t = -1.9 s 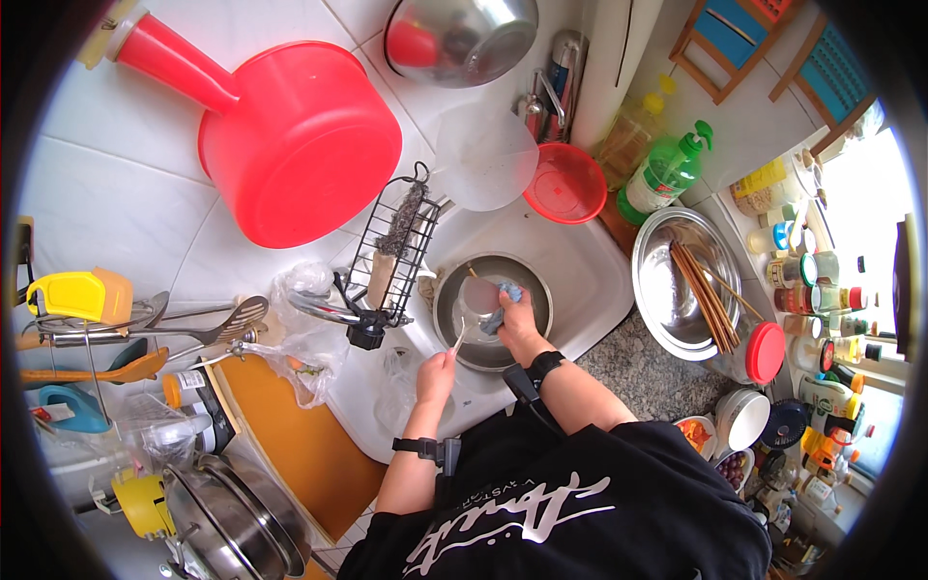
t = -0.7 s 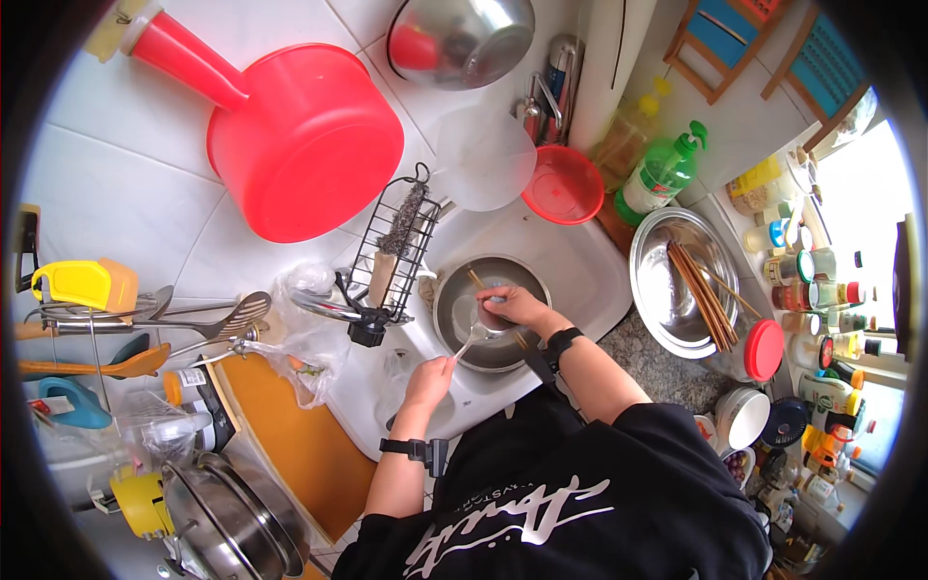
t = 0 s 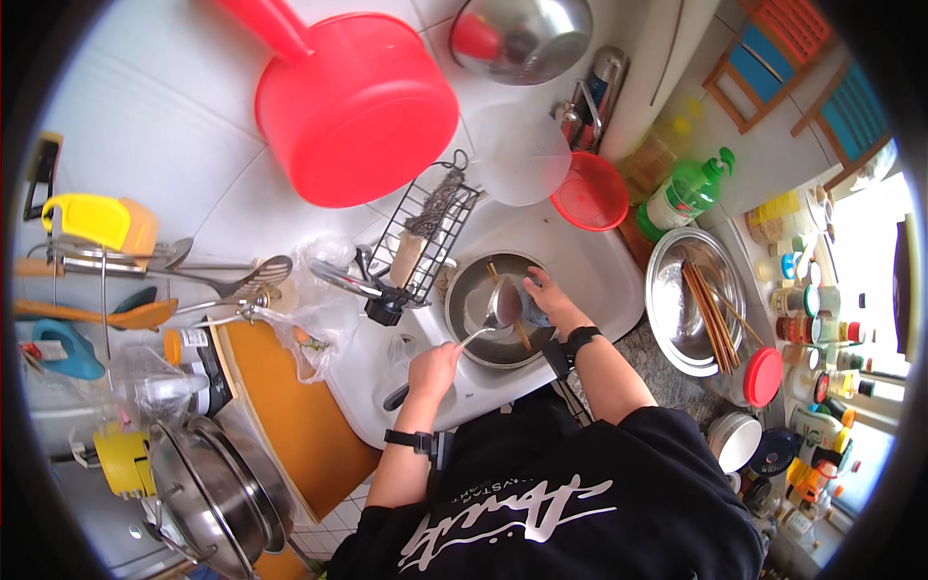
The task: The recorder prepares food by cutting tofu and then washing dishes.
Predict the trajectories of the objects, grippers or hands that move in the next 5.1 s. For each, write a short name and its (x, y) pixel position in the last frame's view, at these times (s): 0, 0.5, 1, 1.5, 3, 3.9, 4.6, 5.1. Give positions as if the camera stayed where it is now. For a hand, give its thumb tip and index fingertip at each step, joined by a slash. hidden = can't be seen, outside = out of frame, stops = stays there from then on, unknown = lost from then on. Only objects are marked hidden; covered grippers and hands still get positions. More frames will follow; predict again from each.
metal spatula with gray-blue handle: (468, 339) (488, 333) (486, 332) (481, 332) (292, 146) (245, 128) (226, 143) (227, 151)
left hand: (457, 348)/(446, 358) (457, 343)/(468, 348) (459, 367)/(461, 357) (457, 374)/(451, 365) (422, 328)/(432, 329) (419, 336)/(429, 337) (424, 336)/(433, 337) (437, 335)/(445, 338)
right hand: (521, 280)/(527, 274) (534, 265)/(538, 273) (537, 246)/(531, 257) (532, 253)/(517, 249) (326, 154)/(331, 165) (278, 140)/(278, 133) (250, 161)/(254, 149) (263, 170)/(264, 160)

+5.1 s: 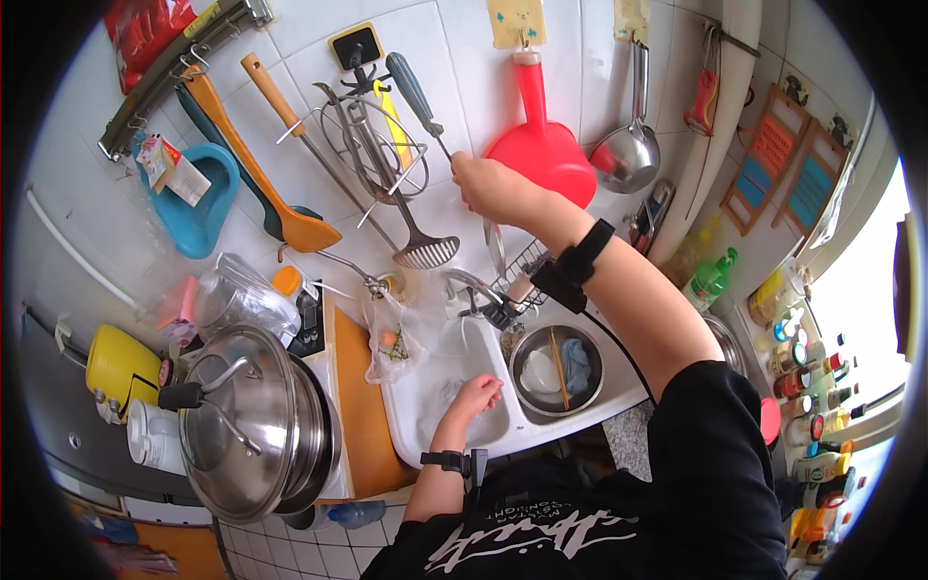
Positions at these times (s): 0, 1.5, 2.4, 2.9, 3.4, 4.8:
metal spatula with gray-blue handle: (451, 159) (407, 169) stops
blue dishcloth: (576, 365) (576, 365) (576, 365) (567, 356) (566, 359) (553, 368)
pair of wooden chopsticks: (560, 368) (553, 383) (539, 375) (544, 401) (520, 391) (543, 385)
left hand: (495, 382)/(500, 387) (519, 412)/(518, 416) (538, 386)/(539, 392) (532, 389)/(534, 400) (518, 401)/(521, 410) (533, 395)/(532, 405)
right hand: (461, 185)/(461, 180) (554, 408)/(547, 408) (544, 399)/(545, 390) (566, 386)/(558, 386) (558, 384)/(551, 364) (548, 357)/(554, 355)

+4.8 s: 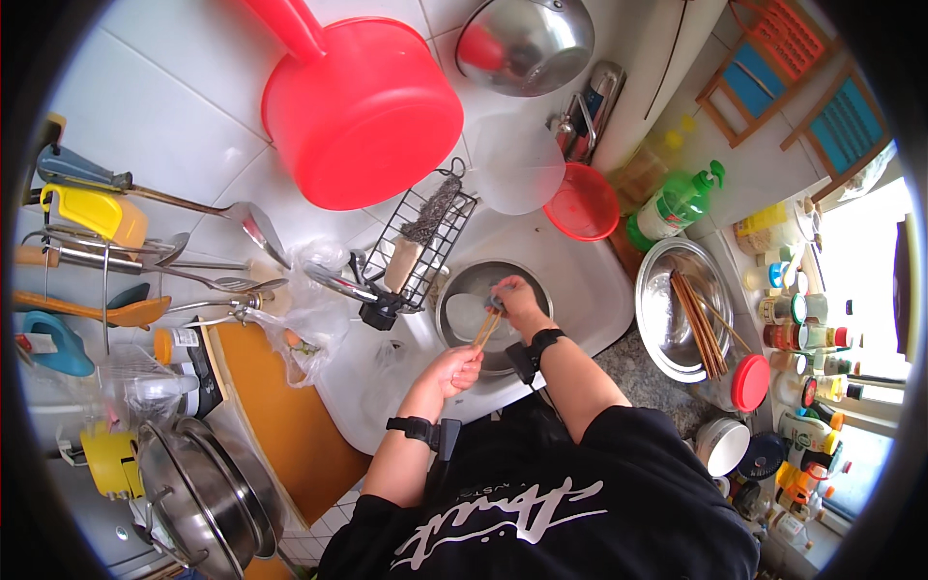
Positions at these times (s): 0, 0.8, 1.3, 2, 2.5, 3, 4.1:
blue dishcloth: (496, 303) (487, 320) (494, 313) (509, 333) (503, 316) (508, 307) (488, 305)
pair of wooden chopsticks: (486, 331) (493, 310) (474, 295) (681, 328) (687, 333) stops
left hand: (476, 346)/(476, 358) (489, 335)/(494, 345) (472, 294)/(474, 293) (678, 358)/(690, 355) (492, 306)/(483, 290) (473, 325)/(458, 339) (465, 311)/(466, 310)
right hand: (490, 288)/(497, 283) (478, 324)/(482, 319) (489, 340)/(484, 338) (499, 349)/(508, 321) (503, 321)/(496, 309) (514, 316)/(513, 304) (499, 342)/(487, 332)

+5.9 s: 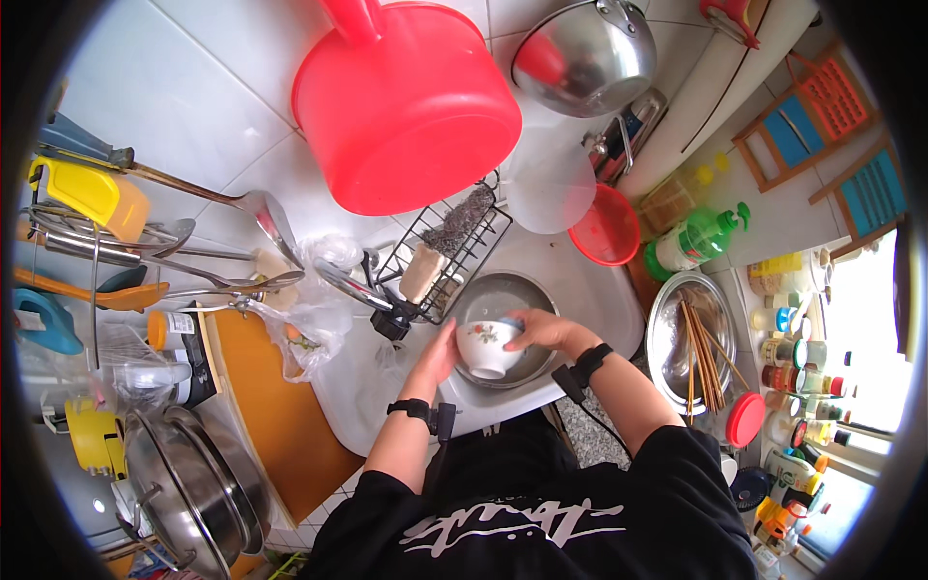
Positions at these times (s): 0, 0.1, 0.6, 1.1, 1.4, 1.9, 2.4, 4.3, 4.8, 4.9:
blue dishcloth: (513, 320) (520, 307) (524, 319) (501, 318) (494, 328) (514, 335) (480, 334) (515, 317) stops
white floral ceramic bowl: (489, 348) (495, 342) (477, 339) (485, 334) (486, 343) (487, 324) (471, 322) (666, 428) stops
left hand: (455, 324)/(467, 323) (459, 340)/(470, 332) (461, 341)/(465, 335) (482, 337)/(483, 326) (487, 345)/(490, 329) (464, 321)/(469, 310) (448, 318)/(446, 311) (420, 288)/(435, 294) (434, 325)/(443, 327) (435, 331)/(444, 332)
right hand: (504, 350)/(495, 328) (509, 324)/(503, 307) (513, 344)/(508, 338) (509, 342)/(496, 327) (490, 325)/(484, 303) (512, 318)/(493, 322) (487, 349)/(486, 331) (645, 424)/(651, 417) (520, 351)/(523, 344) (522, 345)/(526, 337)

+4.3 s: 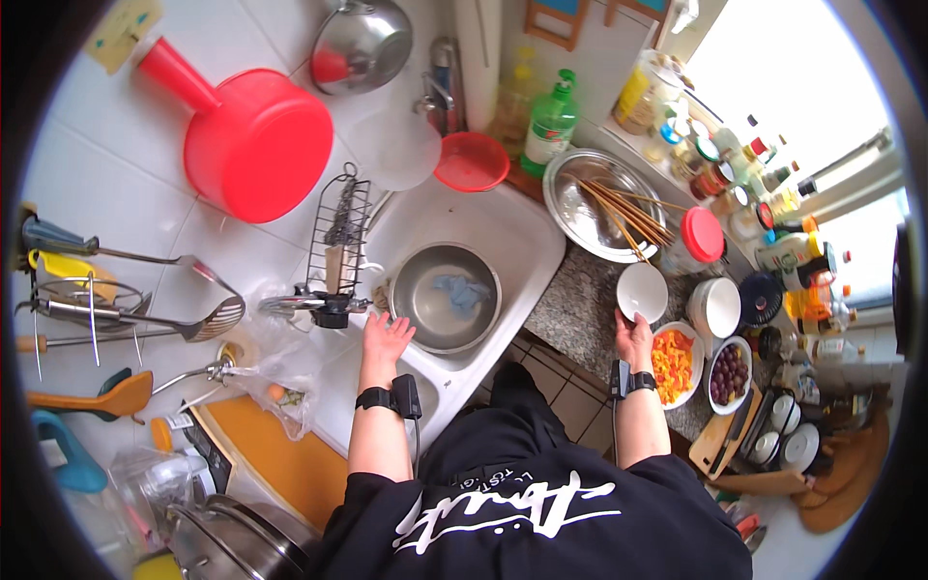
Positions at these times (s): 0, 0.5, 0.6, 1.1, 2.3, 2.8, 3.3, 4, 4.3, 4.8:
blue dishcloth: (461, 291) (466, 295) (468, 296) (447, 302) (446, 312) (458, 320) (443, 312) (445, 294) (437, 291) (456, 305)
left hand: (368, 311)/(385, 311) (396, 335)/(406, 334) (399, 339)/(409, 337) (409, 339)/(419, 335) (429, 309)/(447, 301) (444, 312)/(446, 307) (435, 323)/(423, 328) (441, 307)/(429, 289) (430, 300)/(414, 279) (438, 318)/(434, 282)
right hand: (632, 311)/(635, 303) (484, 317)/(484, 311) (483, 312)/(484, 305) (449, 304)/(443, 299) (450, 323)/(444, 320) (435, 309)/(444, 307) (483, 307)/(471, 301) (477, 291)/(458, 269) (448, 321)/(428, 282) (442, 315)/(431, 312)

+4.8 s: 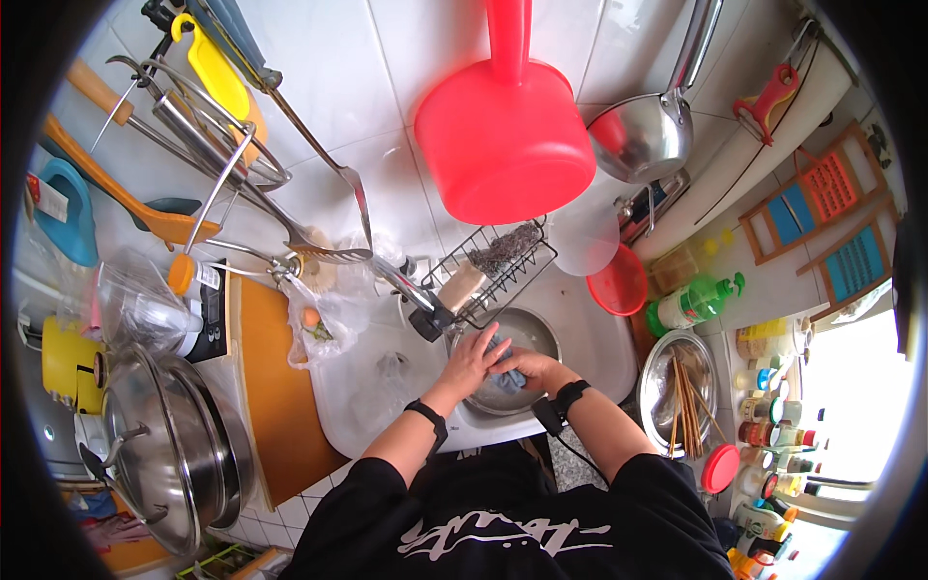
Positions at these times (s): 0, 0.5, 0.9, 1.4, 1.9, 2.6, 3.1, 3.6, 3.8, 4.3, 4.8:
blue dishcloth: (509, 371) (502, 362) (495, 368) (517, 381) (500, 361) (500, 358) (498, 352) (507, 343) (519, 345) (526, 349) (592, 328)
left hand: (483, 365)/(507, 338) (498, 364)/(494, 357) (501, 371)/(502, 367) (487, 365)/(500, 347) (496, 363)/(495, 357) (500, 372)/(496, 368) (487, 341)/(484, 335) (474, 348)/(466, 334) (489, 345)/(481, 334) (521, 319)/(529, 322) (507, 354)/(530, 347)
right hand: (491, 369)/(482, 356) (506, 364)/(503, 353) (502, 357)/(499, 348) (495, 380)/(489, 372) (504, 359)/(502, 356) (496, 356)/(496, 350) (507, 359)/(511, 347) (546, 319)/(547, 321) (533, 319)/(527, 318) (519, 341)/(524, 333) (583, 338)/(598, 312)

